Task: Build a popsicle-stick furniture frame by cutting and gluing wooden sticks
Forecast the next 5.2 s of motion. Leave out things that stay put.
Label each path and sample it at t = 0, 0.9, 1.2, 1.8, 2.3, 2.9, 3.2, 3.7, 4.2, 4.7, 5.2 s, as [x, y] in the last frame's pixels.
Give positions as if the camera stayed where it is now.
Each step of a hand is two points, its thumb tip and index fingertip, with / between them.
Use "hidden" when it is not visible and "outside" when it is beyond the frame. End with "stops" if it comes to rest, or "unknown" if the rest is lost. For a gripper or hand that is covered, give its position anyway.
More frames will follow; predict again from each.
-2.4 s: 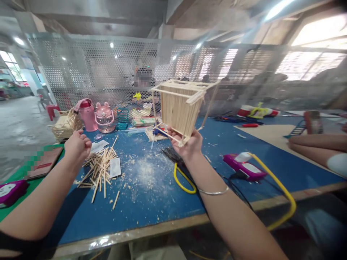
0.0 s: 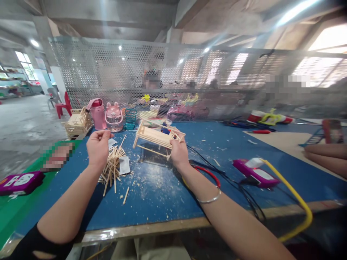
wooden stick furniture frame: [156, 140] [155, 141] [151, 144] [147, 147] [144, 148] [144, 147] stops
thin wooden stick: hidden hidden hidden hidden hidden hidden hidden hidden [106, 149] [130, 157] [136, 158]
left hand: [110, 131]/[111, 135] [116, 136]/[116, 147] [109, 136]/[112, 141] [127, 162]/[127, 156] [127, 161]/[125, 158] [129, 156]/[124, 161] [119, 156]/[119, 159] [116, 156]/[111, 158] [112, 148]/[109, 139] [132, 152]/[131, 158] [138, 154]/[133, 155]
right hand: [171, 140]/[170, 131] [169, 141]/[168, 133] [165, 141]/[163, 132] [163, 142]/[161, 139] [155, 152]/[154, 141] [157, 157]/[154, 147] [157, 156]/[154, 146] [157, 156]/[155, 146] [168, 150]/[165, 136] [189, 152]/[188, 147] [194, 168]/[200, 163]

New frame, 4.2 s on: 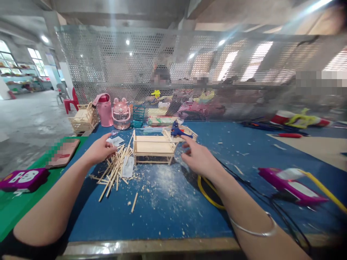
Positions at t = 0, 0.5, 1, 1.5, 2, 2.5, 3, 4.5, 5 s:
thin wooden stick: [113, 148] [139, 161] [147, 162] [126, 153] [126, 147] [147, 147] [151, 157] [150, 156] [153, 153]
blue-handled cutting pliers: hidden [209, 171] [209, 171] [209, 171] [213, 174] [186, 141] [176, 159] [166, 160] [173, 156]
left hand: [118, 148]/[116, 137] [142, 154]/[141, 162] [149, 158]/[143, 158] [125, 145]/[121, 142] [132, 150]/[131, 149] [153, 148]/[154, 159] [166, 161]/[161, 165] [152, 154]/[157, 158] [145, 159]/[149, 159]
right hand: [182, 153]/[178, 137] [208, 158]/[207, 151] [213, 175]/[218, 170] [211, 176]/[220, 185] [220, 179]/[222, 185] [203, 151]/[213, 164] [174, 186]/[153, 158] [172, 173]/[159, 153] [177, 168]/[164, 150]

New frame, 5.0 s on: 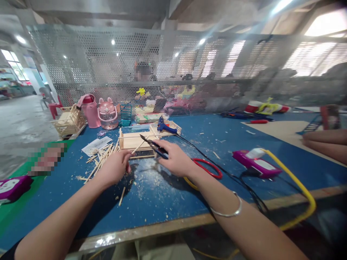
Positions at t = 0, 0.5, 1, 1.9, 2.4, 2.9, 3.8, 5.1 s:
thin wooden stick: [138, 147] [137, 150] [136, 153] [137, 151] [135, 152] [134, 150] [134, 147] [129, 143]
blue-handled cutting pliers: [155, 147] [150, 153] [147, 156] [148, 158] [147, 159] [153, 171] [157, 168] [157, 168]
scissors with yellow and red handles: [195, 165] [195, 165] [195, 165] [195, 165] [195, 165] [195, 165] [193, 169] [148, 192]
left hand: [130, 154]/[135, 153] [138, 154]/[137, 166] [139, 155]/[138, 165] [138, 154]/[134, 167] [137, 152]/[132, 167] unknown
right hand: [160, 159]/[148, 143] [157, 165]/[143, 151] [155, 168]/[142, 153] [154, 169]/[142, 162] [158, 173]/[143, 165] [152, 183]/[155, 163] [197, 171]/[193, 160] [147, 191]/[143, 186]

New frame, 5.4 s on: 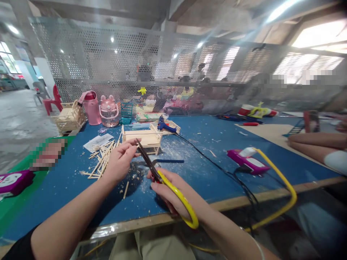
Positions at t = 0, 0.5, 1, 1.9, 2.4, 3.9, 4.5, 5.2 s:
thin wooden stick: [136, 143] [135, 151] [135, 152] [142, 154] [143, 149] [131, 145] [133, 147] [133, 149]
scissors with yellow and red handles: [160, 178] [158, 180] [155, 178] [164, 145] [161, 141] [153, 155] stops
left hand: [137, 145]/[143, 148] [137, 153]/[146, 151] [135, 151]/[137, 159] [135, 141]/[133, 153] [144, 147]/[143, 162] [136, 142]/[132, 154] [139, 147]/[141, 151] [141, 148]/[137, 161]
right hand: [151, 183]/[148, 180] [149, 187]/[145, 184] [146, 185]/[141, 182] [149, 153]/[153, 145] [145, 151]/[148, 141] [140, 170]/[141, 147] [141, 173]/[140, 149] [140, 169]/[137, 151]

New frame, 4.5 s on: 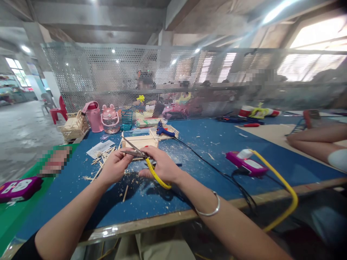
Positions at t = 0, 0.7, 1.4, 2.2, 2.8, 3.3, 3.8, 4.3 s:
thin wooden stick: [130, 152] [130, 154] [139, 154] [136, 150] [135, 153] [135, 152] [134, 153] [138, 152]
scissors with yellow and red handles: [147, 160] [147, 160] [153, 151] [150, 155] [146, 160] [147, 161] [146, 161] [151, 153]
left hand: [135, 152]/[137, 156] [137, 153]/[134, 165] [141, 159]/[143, 157] [136, 151]/[138, 153] [135, 153]/[137, 155] [133, 153]/[136, 153] [134, 153]/[137, 154] [137, 151]/[139, 158]
right hand: [137, 176]/[137, 154] [137, 172]/[134, 156] [140, 154]/[144, 149] [138, 166]/[139, 153] [139, 175]/[133, 155] [139, 176]/[132, 155] [135, 175]/[131, 155] [139, 157]/[141, 154]

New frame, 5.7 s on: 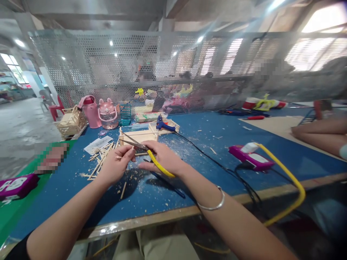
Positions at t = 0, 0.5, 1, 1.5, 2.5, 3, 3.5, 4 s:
thin wooden stick: [133, 148] [132, 150] [132, 151] [131, 152] [135, 150] [134, 153] [142, 147] [139, 149]
scissors with yellow and red handles: [149, 153] [149, 155] [149, 156] [149, 157] [145, 154] [143, 158] [156, 142] [153, 144]
left hand: [136, 149]/[137, 155] [134, 150]/[133, 160] [133, 151]/[132, 161] [132, 153]/[131, 162] unknown
right hand: [138, 166]/[137, 149] [139, 171]/[138, 148] [139, 174]/[135, 151] [137, 170]/[136, 151] [135, 163]/[133, 151] [136, 169]/[130, 153] [143, 151]/[147, 139] [138, 155]/[145, 141]

